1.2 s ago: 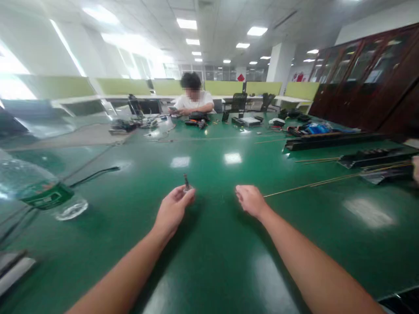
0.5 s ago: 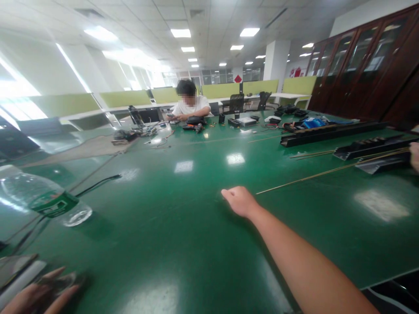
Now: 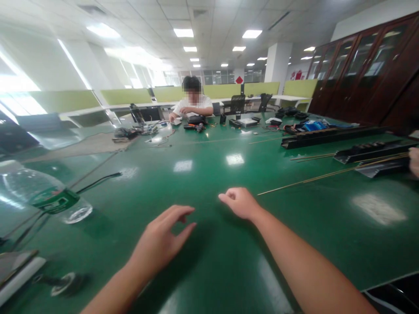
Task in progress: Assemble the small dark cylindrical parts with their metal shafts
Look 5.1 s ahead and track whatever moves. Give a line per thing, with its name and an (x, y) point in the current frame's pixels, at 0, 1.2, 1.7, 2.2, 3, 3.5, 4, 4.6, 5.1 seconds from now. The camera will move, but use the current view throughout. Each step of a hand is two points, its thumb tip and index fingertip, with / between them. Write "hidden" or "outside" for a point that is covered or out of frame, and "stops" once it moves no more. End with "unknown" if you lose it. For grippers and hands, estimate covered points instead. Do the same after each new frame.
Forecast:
dark cylindrical part with metal ring and shaft: (64, 284) (64, 284) hidden hidden (204, 205) stops
right hand: (220, 197)/(227, 205) (217, 200)/(223, 209) (217, 201)/(223, 209) (216, 202)/(222, 209) (221, 211)/(216, 200) (217, 213)/(212, 204) (214, 208)/(213, 210) stops

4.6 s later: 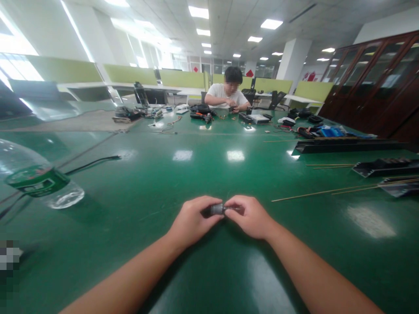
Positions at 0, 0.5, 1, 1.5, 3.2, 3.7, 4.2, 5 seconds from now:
dark cylindrical part with metal ring and shaft: (218, 208) (218, 208) (217, 209) (217, 208) (181, 193) (136, 224) (41, 291) (41, 291)
left hand: (221, 214)/(223, 205) (221, 214)/(222, 205) (221, 214)/(222, 205) (220, 213)/(221, 204) (193, 201)/(187, 192) unknown

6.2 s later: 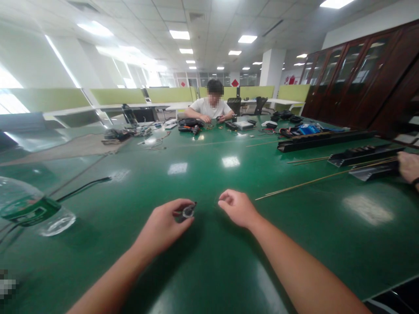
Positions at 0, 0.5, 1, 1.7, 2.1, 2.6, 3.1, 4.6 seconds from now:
dark cylindrical part with metal ring and shaft: (187, 212) (201, 214) (201, 215) (201, 216) (202, 217) (202, 216) (201, 216) (198, 211)
left hand: (192, 219)/(192, 207) (205, 222)/(205, 206) (206, 221)/(207, 213) (207, 222)/(208, 214) (207, 223)/(208, 214) (207, 222)/(207, 214) (207, 221)/(207, 213) (202, 216)/(201, 207)
right hand: (220, 203)/(220, 202) (220, 216)/(214, 210) (215, 222)/(211, 212) (212, 220)/(208, 217) (212, 221)/(209, 219) (213, 220)/(211, 218) (213, 220)/(212, 218) (215, 211)/(214, 212)

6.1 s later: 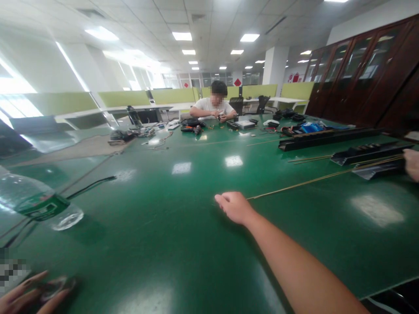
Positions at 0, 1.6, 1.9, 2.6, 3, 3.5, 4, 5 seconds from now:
dark cylindrical part with metal ring and shaft: hidden (47, 294) (47, 294) (135, 222) (203, 206) (200, 210) (202, 213) (204, 213)
right hand: (216, 196)/(222, 210) (218, 201)/(226, 213) (218, 201)/(226, 213) (218, 202)/(226, 214) (220, 207)/(221, 206) (216, 217)/(211, 206) (212, 216)/(208, 211) (213, 216)/(211, 214)

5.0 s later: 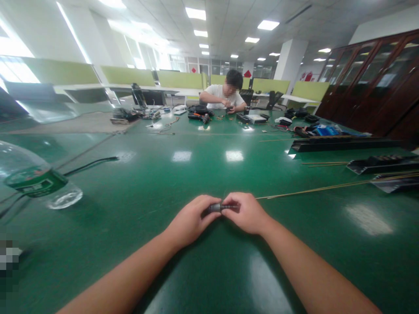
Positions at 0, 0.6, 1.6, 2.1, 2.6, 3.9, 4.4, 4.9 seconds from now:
dark cylindrical part with metal ring and shaft: (216, 208) (216, 207) (215, 206) (214, 205) (213, 205) (179, 180) (130, 215) (25, 292)
left hand: (219, 214)/(222, 204) (218, 214)/(221, 203) (217, 213)/(220, 202) (217, 212)/(219, 201) (215, 210)/(218, 200) (188, 185)/(184, 178) unknown
right hand: (224, 211)/(222, 209) (224, 212)/(222, 209) (225, 210)/(224, 208) (225, 209)/(225, 207) (226, 208)/(226, 206) (230, 197)/(233, 203) (228, 198)/(232, 203) (228, 202)/(232, 204)

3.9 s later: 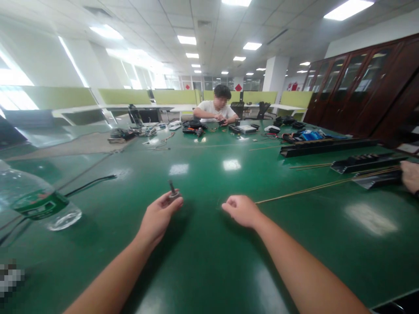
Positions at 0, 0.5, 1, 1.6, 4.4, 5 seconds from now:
dark cylindrical part with metal ring and shaft: (174, 194) (131, 229) (35, 307) (35, 307) (129, 235) (206, 217)
right hand: (223, 206)/(227, 212) (222, 207)/(226, 212) (222, 210)/(226, 212) (218, 219)/(223, 218) (213, 227)/(216, 224) (218, 223)/(214, 209)

